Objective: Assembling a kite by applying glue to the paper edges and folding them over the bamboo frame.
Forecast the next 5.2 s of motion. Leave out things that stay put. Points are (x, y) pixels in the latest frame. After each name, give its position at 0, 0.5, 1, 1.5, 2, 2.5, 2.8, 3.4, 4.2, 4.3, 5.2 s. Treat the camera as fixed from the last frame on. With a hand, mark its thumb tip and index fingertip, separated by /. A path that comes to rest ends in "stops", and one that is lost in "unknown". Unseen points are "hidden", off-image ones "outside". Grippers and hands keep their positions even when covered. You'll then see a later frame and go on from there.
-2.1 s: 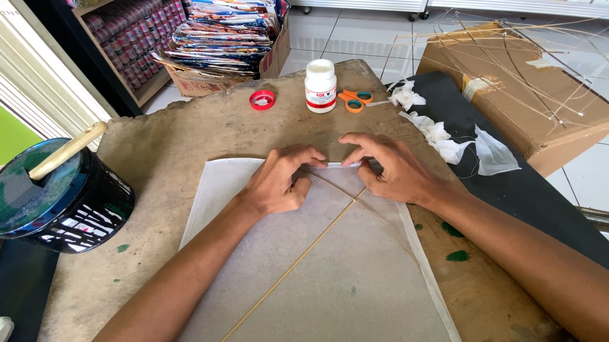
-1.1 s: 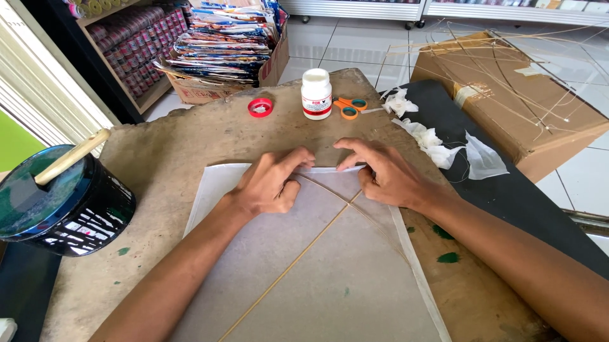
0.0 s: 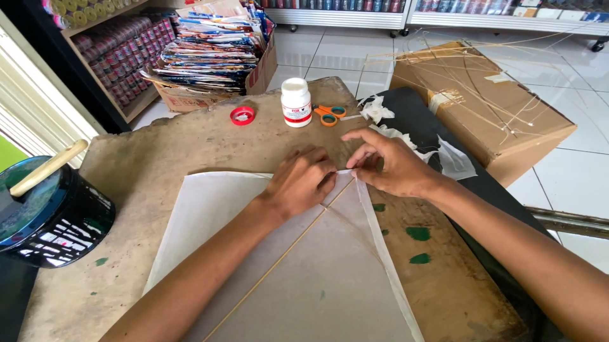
left hand: (333, 176)/(334, 174) (335, 175)/(333, 174) (334, 175)/(329, 176) (330, 174)/(326, 179) (328, 175)/(328, 181) (326, 176)/(329, 181) (328, 177)/(332, 180) (330, 179)/(330, 183) (331, 201)/(327, 197) (329, 197)/(329, 195) (304, 190)/(329, 173)
right hand: (358, 175)/(340, 137) (357, 171)/(340, 143) (357, 170)/(338, 143) (358, 174)/(339, 145) (366, 174)/(342, 141) (366, 174)/(341, 143) (366, 176)/(340, 147) (366, 177)/(340, 146) (374, 178)/(338, 140) (374, 182)/(335, 149) (371, 179)/(335, 145)

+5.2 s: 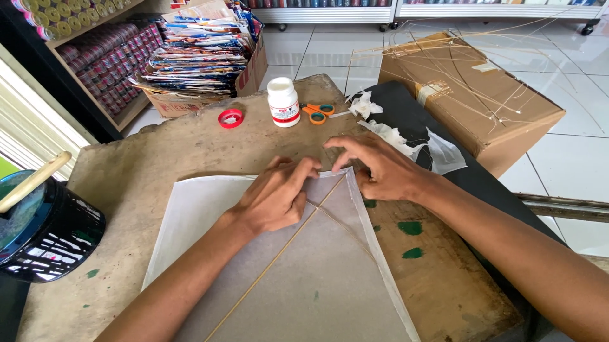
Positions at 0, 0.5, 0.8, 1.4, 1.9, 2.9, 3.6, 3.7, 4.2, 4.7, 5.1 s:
white paper kite with bamboo frame: (269, 268) (268, 266) (266, 266) (268, 265) (268, 266) (268, 267) (266, 274) (262, 275) (244, 269) (245, 263) (257, 254)
left hand: (294, 189)/(318, 171) (307, 188)/(321, 178) (315, 186)/(330, 176) (322, 193)/(333, 181) (322, 192)/(339, 179) (318, 184)/(337, 179) (268, 171)/(269, 166) (262, 172)/(265, 169) (211, 144)/(210, 160) (197, 166)/(192, 170) (212, 163)/(216, 162)
right hand: (360, 175)/(322, 142) (369, 177)/(330, 143) (369, 177)/(332, 135) (371, 174)/(334, 137) (373, 171)/(337, 136) (371, 173)/(335, 138) (349, 174)/(318, 145) (344, 183)/(309, 155) (339, 183)/(314, 153) (308, 192)/(288, 165) (318, 190)/(300, 161)

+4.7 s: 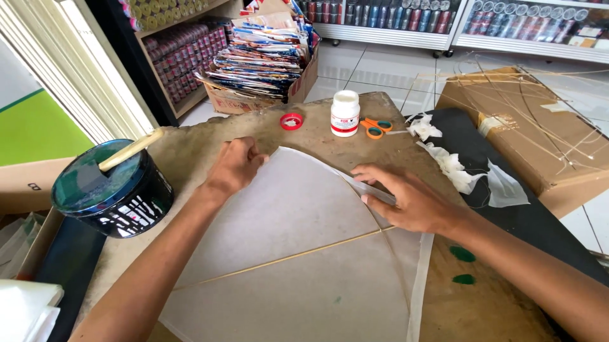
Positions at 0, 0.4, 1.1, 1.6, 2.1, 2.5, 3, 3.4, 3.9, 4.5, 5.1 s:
white paper kite with bamboo frame: (293, 256) (305, 249) (318, 246) (321, 248) (320, 249) (320, 247) (312, 257) (310, 258) (315, 256) (323, 254) (322, 251)
left hand: (260, 159)/(255, 162) (275, 158)/(278, 158) (307, 168)/(316, 164) (336, 173)/(340, 167) (334, 176)/(345, 170) (357, 210)/(348, 180) (370, 253)/(371, 200) (377, 247)/(373, 194) (382, 280)/(401, 215) (393, 262)/(393, 202) (381, 266)/(393, 205)
right hand: (366, 199)/(351, 171) (376, 199)/(362, 169) (376, 199)/(361, 179) (375, 209)/(360, 191) (373, 209)/(356, 187) (388, 186)/(370, 169) (400, 176)/(383, 159) (411, 171)/(395, 155) (413, 167)/(399, 150) (409, 172)/(399, 157) (413, 169)/(403, 155)

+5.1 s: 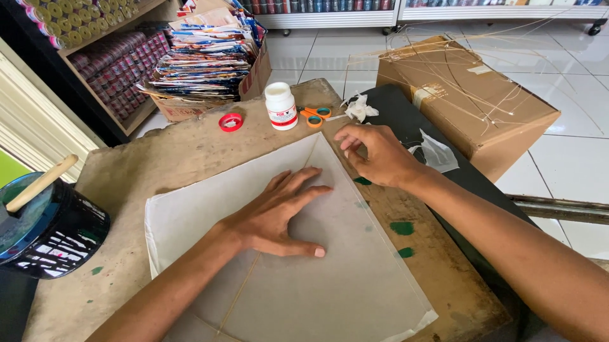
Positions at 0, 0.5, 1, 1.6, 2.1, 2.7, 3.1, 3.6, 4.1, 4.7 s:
white paper kite with bamboo frame: (268, 253) (268, 250) (262, 252) (271, 229) stops
left hand: (321, 258)/(330, 194) (322, 214)/(324, 183) (292, 156)/(288, 165) (258, 102)/(258, 117) (259, 109)/(264, 103) (278, 119)/(269, 88) (278, 123)/(271, 91) (278, 126)/(270, 95) (288, 124)/(275, 93) (293, 121)/(279, 95)
right hand: (349, 154)/(337, 141) (351, 150)/(340, 136) (340, 155)/(333, 140) (346, 147)/(347, 143) (314, 127)/(315, 104) (274, 116)/(276, 95) (273, 119)/(278, 102) (262, 121)/(273, 102) (270, 126)/(282, 93) (294, 117)/(290, 90)

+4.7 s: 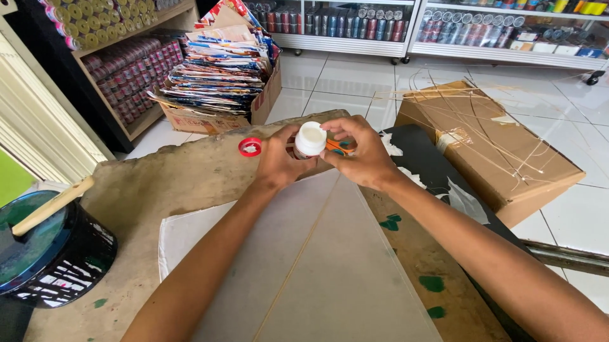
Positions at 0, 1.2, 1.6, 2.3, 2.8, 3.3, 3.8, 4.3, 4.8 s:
left hand: (320, 158)/(308, 129) (321, 163)/(310, 131) (319, 162)/(307, 130) (338, 187)/(342, 181) (336, 190)/(342, 185) (328, 191)/(334, 190) stops
right hand: (325, 157)/(324, 129) (325, 165)/(320, 145) (330, 167)/(323, 136) (356, 189)/(356, 166) (351, 190)/(350, 172) (352, 190)/(349, 173) (352, 190)/(348, 172) (351, 189)/(348, 173) (360, 191)/(352, 179)

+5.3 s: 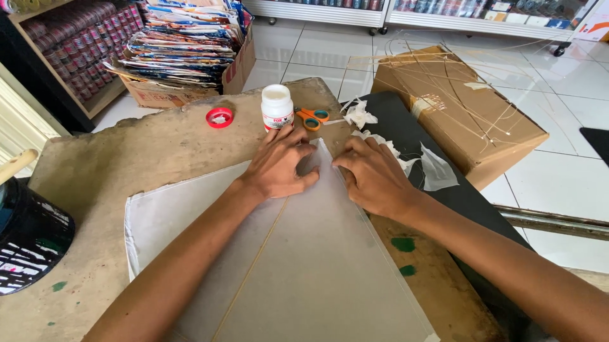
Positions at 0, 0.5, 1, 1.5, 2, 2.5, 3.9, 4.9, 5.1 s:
left hand: (316, 171)/(314, 155) (316, 171)/(314, 154) (318, 169)/(314, 153) (318, 172)/(315, 154) (316, 171)/(315, 154) (316, 170)/(315, 155) (311, 163)/(310, 156) (280, 125)/(250, 93) (278, 124)/(251, 95)
right hand: (348, 172)/(335, 167) (375, 211)/(351, 204) (388, 234)/(363, 224) (367, 176)/(340, 154) (339, 157)/(321, 143) (342, 159)/(325, 148) (377, 177)/(356, 169) (273, 118)/(274, 99) (273, 119)/(274, 98)

